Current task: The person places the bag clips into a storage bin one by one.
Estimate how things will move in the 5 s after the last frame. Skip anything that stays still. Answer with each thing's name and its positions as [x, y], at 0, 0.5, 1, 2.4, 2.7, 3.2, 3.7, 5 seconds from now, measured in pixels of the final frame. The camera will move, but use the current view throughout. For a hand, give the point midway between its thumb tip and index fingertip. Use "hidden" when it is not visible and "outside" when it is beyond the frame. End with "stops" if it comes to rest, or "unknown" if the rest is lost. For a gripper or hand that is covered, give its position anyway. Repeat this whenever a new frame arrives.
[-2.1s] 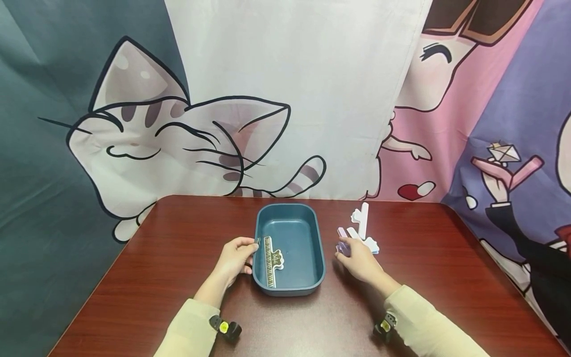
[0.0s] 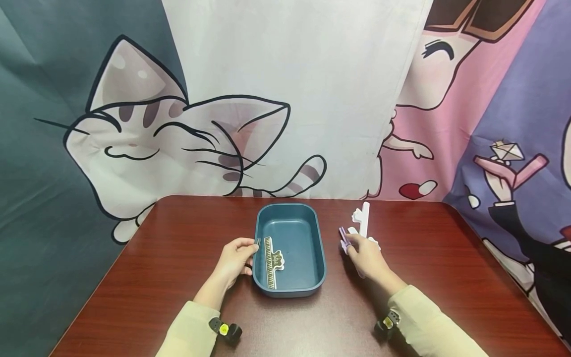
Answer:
right hand: [348, 241] [349, 240] [354, 238] [361, 240] [361, 241] [359, 242] [357, 242] [353, 241]

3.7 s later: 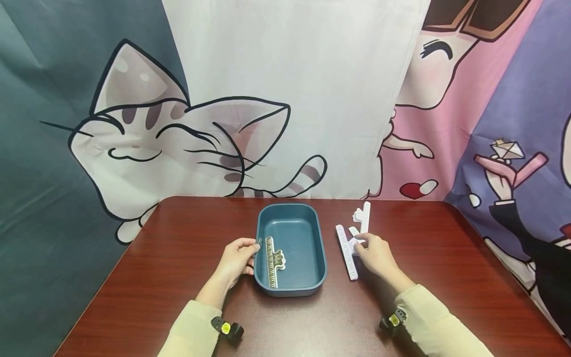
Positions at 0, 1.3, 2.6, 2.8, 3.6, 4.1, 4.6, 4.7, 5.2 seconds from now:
lavender bag clip: [348, 251] [345, 249] [340, 247] [340, 247] [338, 246] [337, 245] [333, 245] [332, 245] [327, 243]
right hand: [357, 242] [354, 240] [349, 239] [349, 239] [348, 237] [345, 236] [342, 235] [341, 235] [336, 235]

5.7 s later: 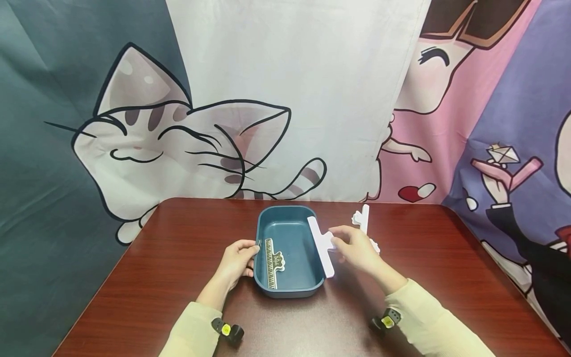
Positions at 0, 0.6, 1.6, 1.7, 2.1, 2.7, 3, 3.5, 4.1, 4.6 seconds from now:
lavender bag clip: [323, 246] [318, 246] [307, 249] [305, 249] [302, 251] [298, 255] [296, 256] [293, 258] stops
right hand: [331, 236] [325, 238] [313, 241] [312, 241] [309, 244] [304, 247] [302, 249] [299, 251] [297, 254] [296, 256]

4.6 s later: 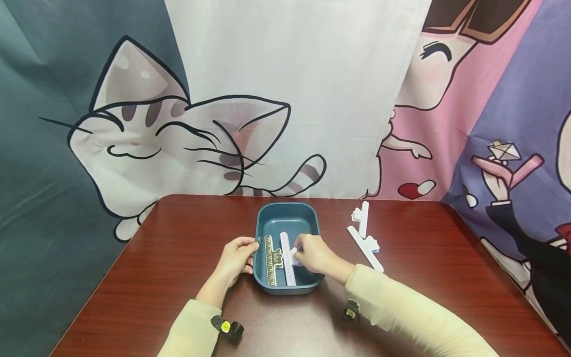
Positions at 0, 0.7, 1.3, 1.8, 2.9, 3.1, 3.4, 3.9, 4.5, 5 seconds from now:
right hand: [296, 253] [293, 253] [292, 258] [293, 261] [286, 259] [286, 258] [288, 256] [292, 256] [297, 253] [301, 252]

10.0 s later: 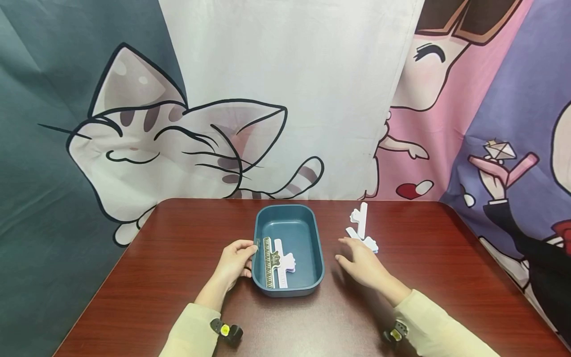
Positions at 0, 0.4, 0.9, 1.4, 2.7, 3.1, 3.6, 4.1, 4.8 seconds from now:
right hand: [338, 249] [343, 247] [347, 245] [355, 243] [365, 243] [368, 245] [371, 246] stops

